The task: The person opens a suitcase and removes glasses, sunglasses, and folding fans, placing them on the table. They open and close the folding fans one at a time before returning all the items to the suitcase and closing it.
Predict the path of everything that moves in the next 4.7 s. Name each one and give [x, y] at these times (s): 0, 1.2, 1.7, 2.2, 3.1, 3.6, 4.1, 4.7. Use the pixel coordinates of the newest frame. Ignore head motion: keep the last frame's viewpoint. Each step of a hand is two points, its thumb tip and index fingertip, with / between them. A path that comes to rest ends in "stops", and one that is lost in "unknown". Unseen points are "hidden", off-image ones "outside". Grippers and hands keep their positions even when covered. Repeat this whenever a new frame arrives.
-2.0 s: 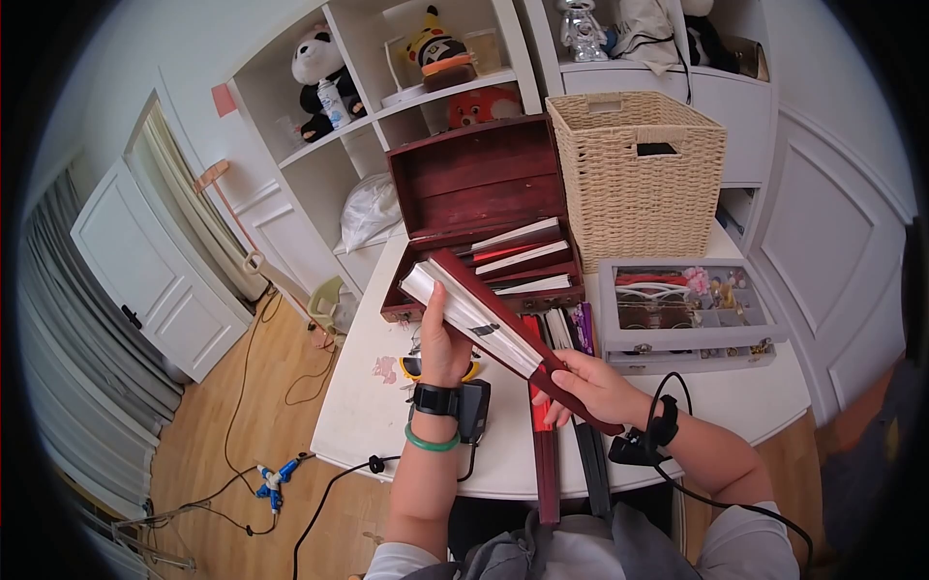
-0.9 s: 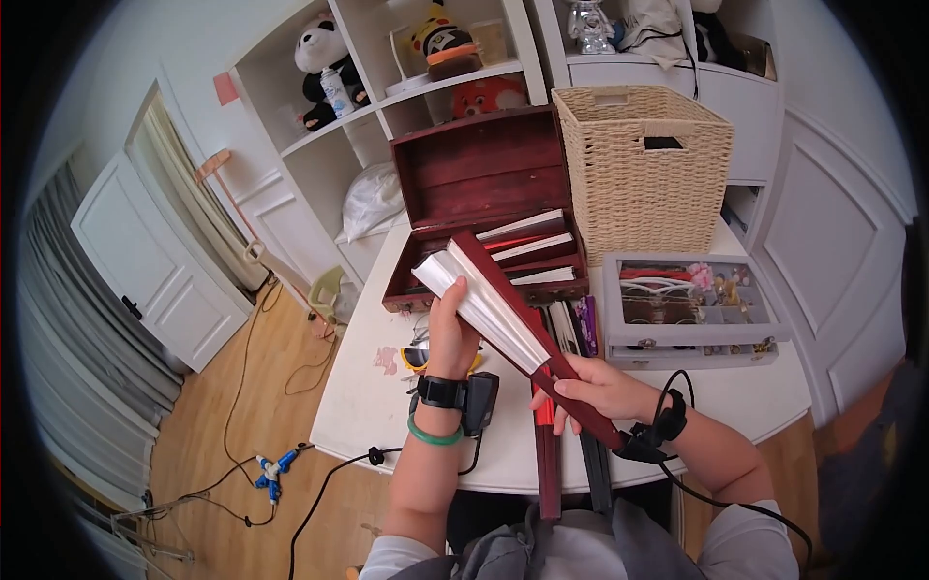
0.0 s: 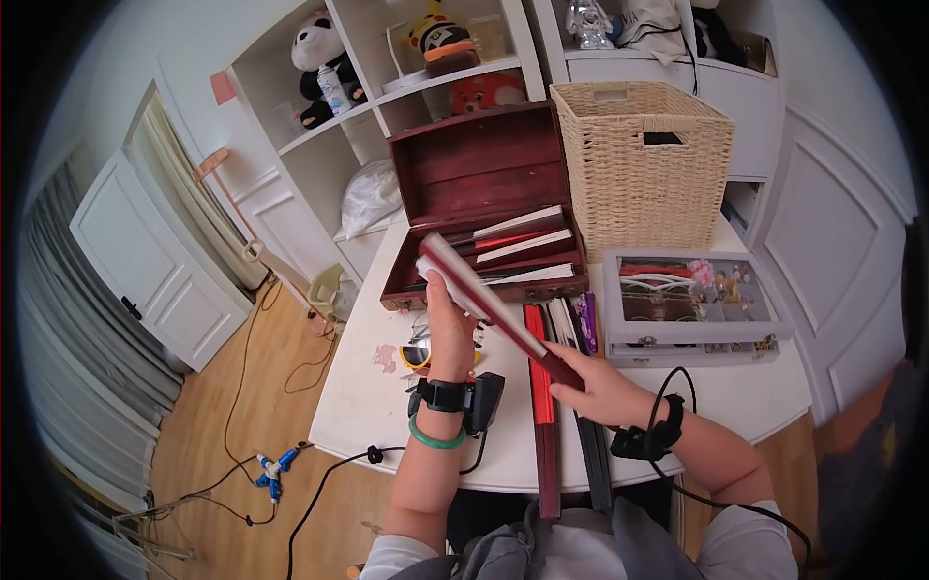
maroon folding fan with white leaf: [501, 316] [517, 335] [547, 372] [561, 372] [570, 377] [566, 377] [568, 392] [580, 395]
left hand: [425, 274]/[455, 261] [432, 278]/[461, 271] [478, 284]/[514, 285] [519, 298]/[536, 289] [526, 298]/[559, 312] [525, 294]/[547, 309] [530, 307]/[515, 296] [554, 340]/[545, 349]
right hand: [552, 393]/[545, 348] [559, 383]/[544, 349] [571, 345]/[562, 332] [569, 321]/[563, 328] [571, 329]/[571, 320] [558, 353]/[557, 317] [569, 371]/[573, 321] [606, 385]/[593, 368]

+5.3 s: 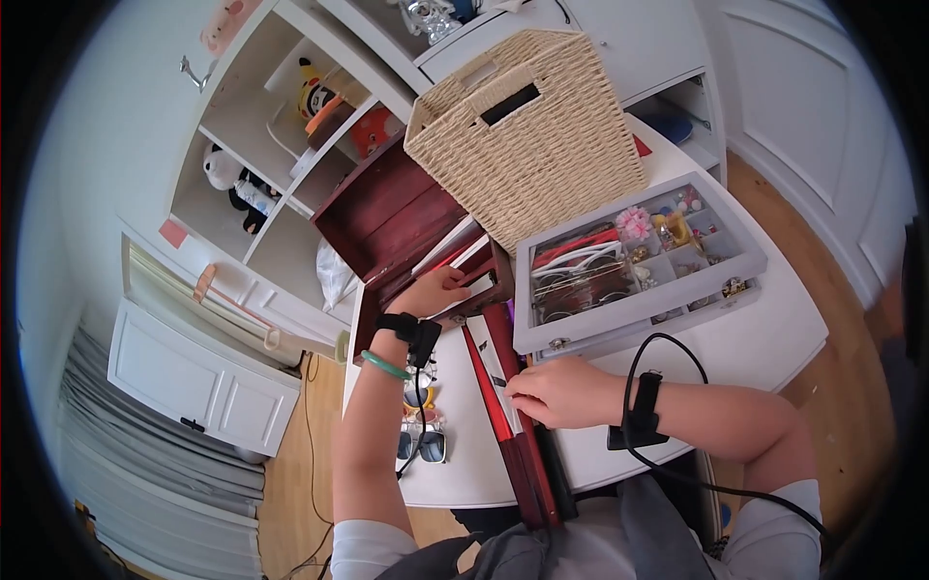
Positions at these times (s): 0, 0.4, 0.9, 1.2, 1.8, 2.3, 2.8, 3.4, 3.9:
black folding fan with cream calligraphy leaf: hidden hidden [473, 280] [462, 281] [445, 282] [334, 262] [381, 324] [412, 294] [413, 279]
left hand: [466, 294]/[460, 277] [477, 292]/[474, 276] [479, 293]/[460, 280] [460, 297]/[453, 282] [439, 301]/[434, 278] [289, 265]/[278, 243] [265, 290]/[289, 248] [355, 265]/[367, 244] [351, 274]/[361, 258]
right hand: [519, 399]/[521, 397] [518, 401]/[524, 401] [519, 400]/[525, 398] [520, 396]/[523, 396] [521, 393]/[520, 392] [510, 372]/[500, 344] [504, 384]/[488, 388] [514, 340]/[507, 364] [519, 334]/[514, 338]

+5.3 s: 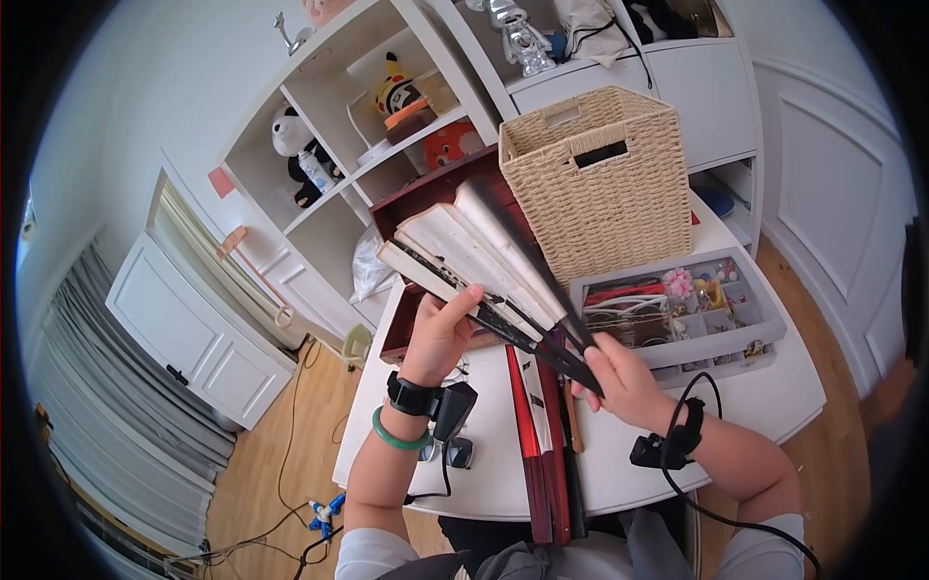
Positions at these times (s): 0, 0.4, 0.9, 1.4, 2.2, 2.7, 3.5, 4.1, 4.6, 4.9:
black folding fan with cream calligraphy leaf: [501, 290] [537, 265] [537, 260] [489, 299] [504, 325] [510, 326] [513, 318] [512, 319] [515, 317] [531, 324]
left hand: [474, 287]/[482, 272] [465, 292]/[473, 275] [455, 297]/[457, 271] [474, 307]/[485, 281] [481, 288]/[508, 275] [485, 289]/[501, 279] [487, 293]/[500, 291] [482, 292]/[494, 284] [495, 319]/[500, 290] [510, 324]/[517, 309]
right hand: [588, 355]/[571, 356] [628, 315]/[609, 319] [646, 307]/[625, 304] [574, 376]/[554, 351] [570, 387]/[555, 379] [572, 385]/[560, 383] [572, 385]/[573, 382] [571, 383]/[568, 383] [570, 383]/[570, 380] [572, 379]/[581, 378]

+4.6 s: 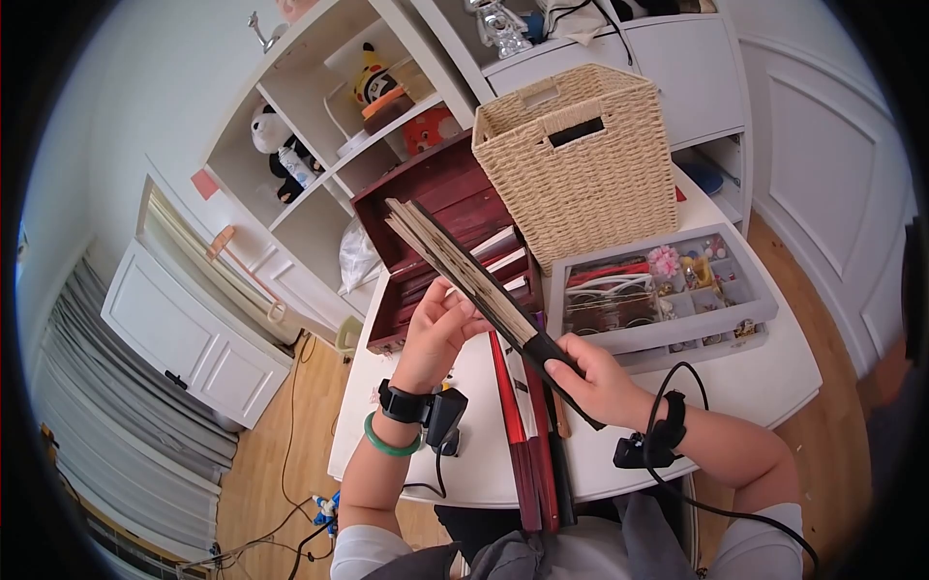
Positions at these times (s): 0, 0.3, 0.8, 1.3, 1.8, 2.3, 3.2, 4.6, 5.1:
black folding fan with cream calligraphy leaf: [489, 302] [506, 309] [493, 288] [482, 316] [507, 346] [461, 393] [493, 423] stops
left hand: [468, 305]/[473, 275] [485, 309]/[493, 294] [476, 312]/[485, 285] [469, 328]/[475, 302] [481, 310]/[507, 300] [450, 361]/[460, 367] [487, 397]/[487, 393] [478, 292]/[464, 283] [480, 315]/[477, 308]
right hand: [549, 368]/[550, 365] [552, 364]/[561, 362] [554, 359]/[565, 354] [545, 378]/[550, 372] [537, 393]/[542, 393] [542, 382]/[539, 382] [541, 388]/[537, 385] stops

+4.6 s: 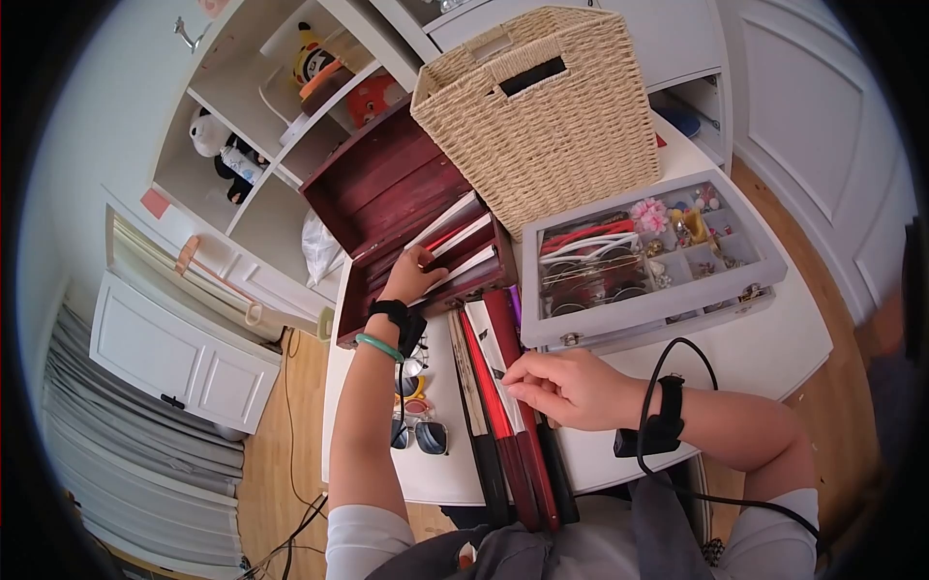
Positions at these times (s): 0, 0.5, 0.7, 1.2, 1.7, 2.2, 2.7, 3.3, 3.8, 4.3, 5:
dark brown folding fan with black-edged white calligraphy leaf: [447, 278] [449, 281] [444, 281] [376, 256] [371, 260] [440, 228] [496, 183] [449, 189] [587, 186] [452, 199] [471, 172]
left hand: [443, 270]/[427, 261] [448, 295]/[445, 287] [441, 294]/[441, 279] [380, 230]/[370, 207] [302, 231]/[320, 210] [407, 243]/[396, 197] [383, 265]/[378, 231] [450, 357]/[411, 268] [476, 305]/[499, 266] [382, 285]/[402, 294] [392, 294]/[417, 299]
right hand: [518, 394]/[521, 388] [519, 392]/[520, 385] [518, 392]/[522, 388] [520, 383]/[519, 374] [530, 360]/[523, 290] [547, 321]/[526, 330] [618, 245]/[579, 248] [610, 241]/[581, 260] [575, 336]/[512, 369] [571, 311]/[539, 284] [586, 257]/[573, 269]

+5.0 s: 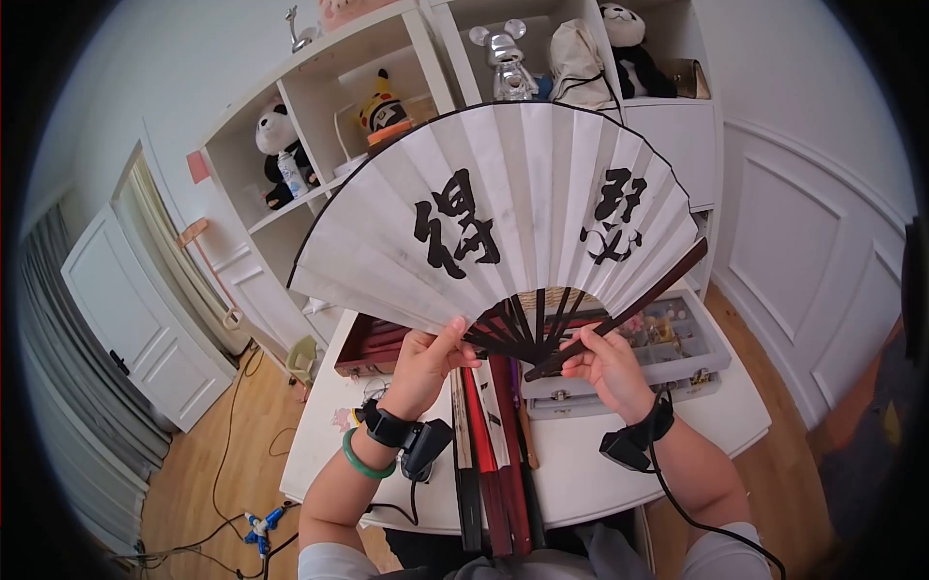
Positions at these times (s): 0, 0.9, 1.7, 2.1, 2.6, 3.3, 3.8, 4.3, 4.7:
dark brown folding fan with black-edged white calligraphy leaf: [528, 254] [527, 258] [526, 267] [532, 273] [545, 332] [512, 353] [507, 359] [499, 371] [445, 418]
left hand: [457, 320]/[471, 330] [457, 327]/[469, 337] [461, 325]/[471, 337] [471, 332]/[477, 329] [514, 356]/[530, 363] [500, 344]/[506, 341] [497, 349]/[511, 348] [526, 385]/[509, 360] [462, 401]/[445, 397]
right hand: [588, 329]/[578, 337] [583, 334]/[570, 339] [576, 338]/[567, 345] [568, 347]/[558, 350] [534, 415]/[518, 416] [528, 427]/[520, 397] [532, 434]/[519, 366] [518, 437]/[514, 381] [524, 427]/[512, 381]

